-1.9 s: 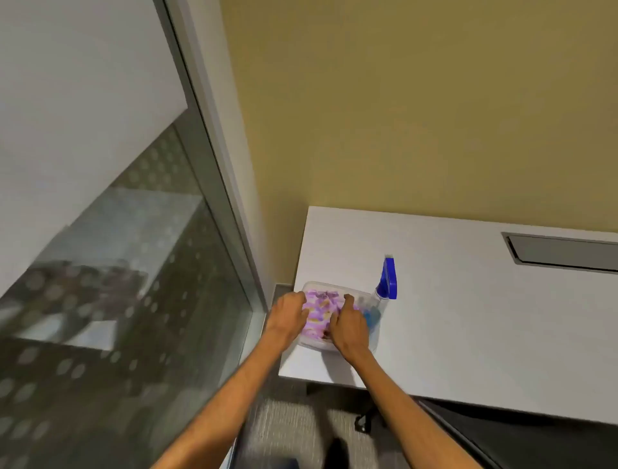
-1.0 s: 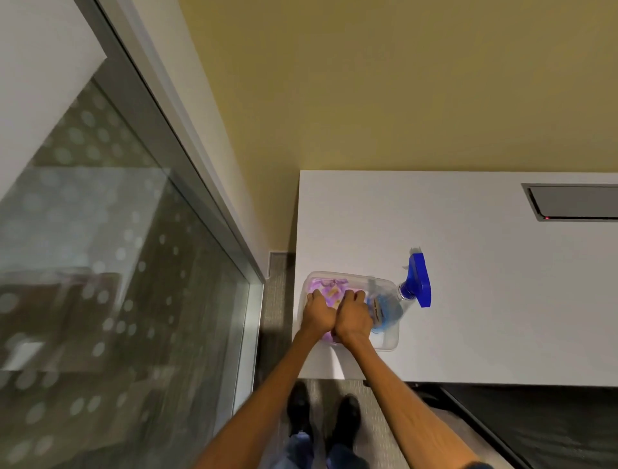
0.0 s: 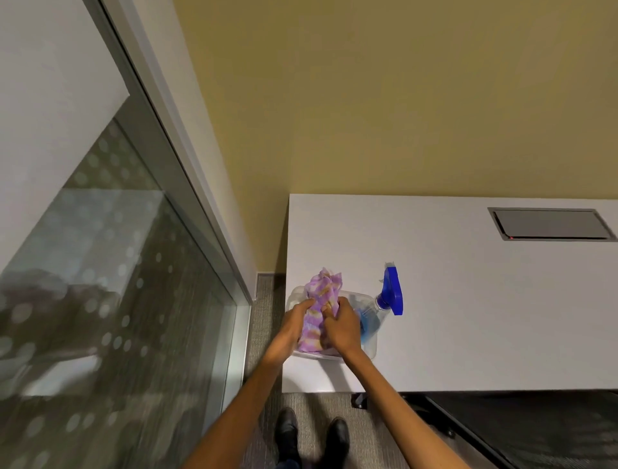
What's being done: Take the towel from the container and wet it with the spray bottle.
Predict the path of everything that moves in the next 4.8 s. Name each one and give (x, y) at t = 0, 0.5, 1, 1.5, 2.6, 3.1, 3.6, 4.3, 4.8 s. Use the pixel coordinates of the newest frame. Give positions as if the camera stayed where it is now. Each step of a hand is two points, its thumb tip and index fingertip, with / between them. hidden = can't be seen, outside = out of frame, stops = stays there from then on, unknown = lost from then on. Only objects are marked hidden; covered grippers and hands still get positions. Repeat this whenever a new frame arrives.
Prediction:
pink and purple striped towel: (319, 310) (305, 303) (303, 305) (305, 309) (315, 291) (315, 290) (313, 291) (303, 300) (292, 306)
spray bottle with blue trigger: (379, 308) (379, 308) (379, 308) (379, 308) (379, 382) (385, 401) (391, 421) (402, 353) (367, 306)
left hand: (314, 303)/(322, 308) (299, 277)/(316, 288) (290, 286)/(302, 290) (287, 295)/(301, 296) (307, 295)/(315, 277) (306, 292)/(313, 276) (303, 291)/(304, 277) (290, 293)/(295, 284) (273, 302)/(284, 297)
right hand: (326, 306)/(330, 301) (307, 288)/(304, 285) (319, 298)/(323, 296) (377, 320)/(406, 315) (362, 302)/(348, 330) (348, 334)/(348, 361) (352, 356)/(374, 392) (402, 284)/(392, 309) (373, 267)/(372, 273)

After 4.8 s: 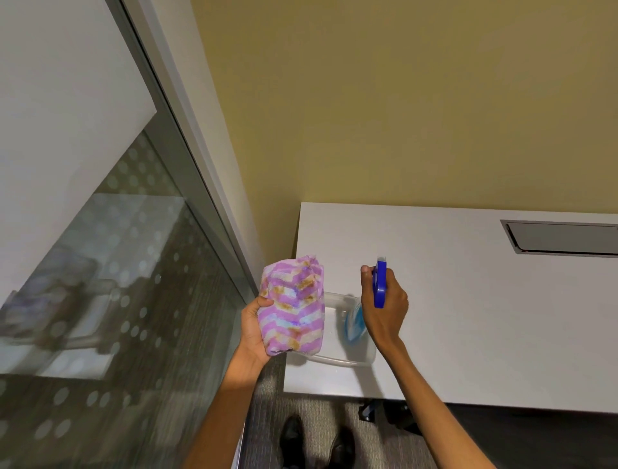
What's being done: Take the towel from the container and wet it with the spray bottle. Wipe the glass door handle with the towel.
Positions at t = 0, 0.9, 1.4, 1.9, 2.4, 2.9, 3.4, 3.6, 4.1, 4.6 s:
pink and purple striped towel: (293, 306) (298, 327) (270, 417) outside outside hidden hidden hidden hidden hidden
left hand: (275, 301)/(286, 297) (280, 320)/(291, 316) unknown
right hand: (369, 270)/(369, 277) (357, 335)/(374, 323) (272, 400)/(259, 404) outside unknown

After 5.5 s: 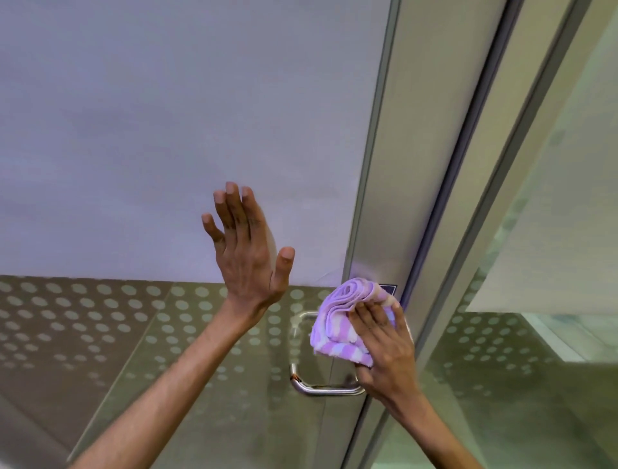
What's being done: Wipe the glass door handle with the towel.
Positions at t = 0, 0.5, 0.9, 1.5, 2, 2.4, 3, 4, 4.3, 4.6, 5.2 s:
pink and purple striped towel: (351, 320) (349, 348) (348, 354) (378, 390) (361, 377) (349, 375) (324, 374) (309, 394) (326, 390) (343, 379) (352, 382)
right hand: (360, 345)/(350, 303) (366, 380)/(336, 338) (365, 372)/(336, 342) (399, 393)/(374, 364) (370, 394)/(353, 349) (338, 401)/(349, 361) (280, 403)/(322, 363) (326, 429)/(296, 397) (338, 422)/(317, 391) (343, 410)/(339, 369) (329, 415)/(345, 370)

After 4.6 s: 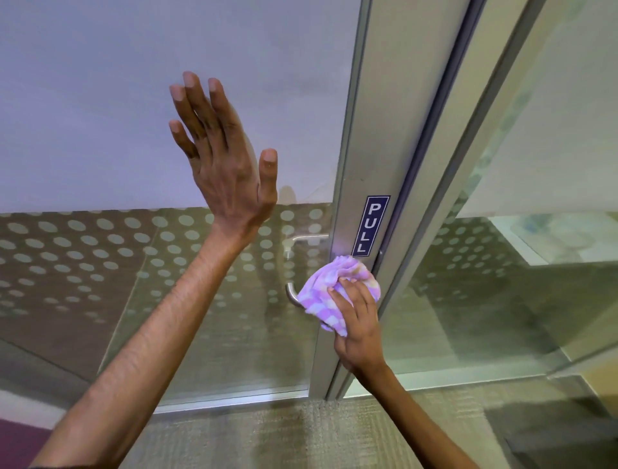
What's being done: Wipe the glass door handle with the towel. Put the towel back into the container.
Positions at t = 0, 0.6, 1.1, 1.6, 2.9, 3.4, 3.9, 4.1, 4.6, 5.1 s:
pink and purple striped towel: (337, 293) (346, 294) (313, 295) (318, 302) (398, 357) (491, 419) outside outside outside outside
left hand: (267, 137)/(199, 80) (266, 136)/(194, 84) (265, 137)/(200, 81) (264, 137)/(200, 81) (366, 284)/(350, 233) (472, 404)/(479, 421) outside outside outside outside
right hand: (338, 319)/(334, 284) (326, 324)/(339, 285) (296, 336)/(287, 289) (323, 332)/(303, 308) (403, 401)/(412, 336) (508, 421)/(517, 406) outside outside outside outside

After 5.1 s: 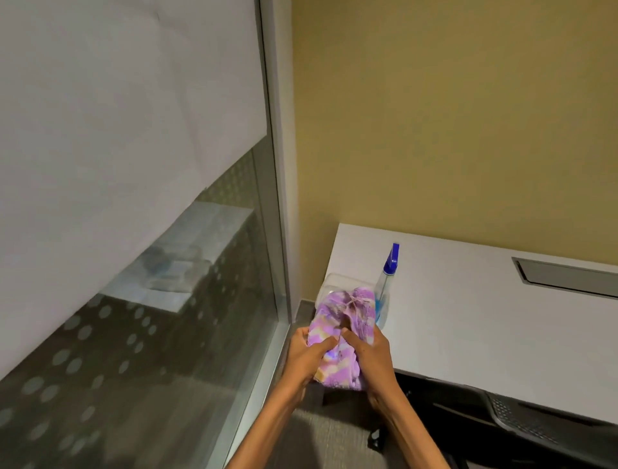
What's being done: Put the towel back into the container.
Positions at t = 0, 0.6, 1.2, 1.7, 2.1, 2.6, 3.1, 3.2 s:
pink and purple striped towel: (343, 336) (352, 281) (352, 286) (350, 293) (350, 290) (349, 294) stops
left hand: (337, 337)/(321, 333) (347, 280)/(332, 280) (345, 287)/(334, 280) (348, 300)/(332, 282) (345, 299)/(337, 275) (348, 313)/(352, 287) stops
right hand: (343, 325)/(353, 320) (355, 275)/(361, 283) (354, 284)/(360, 289) (352, 298)/(355, 303) (347, 300)/(354, 296) (342, 303)/(354, 288) (338, 307)/(353, 290) (339, 307)/(353, 290)

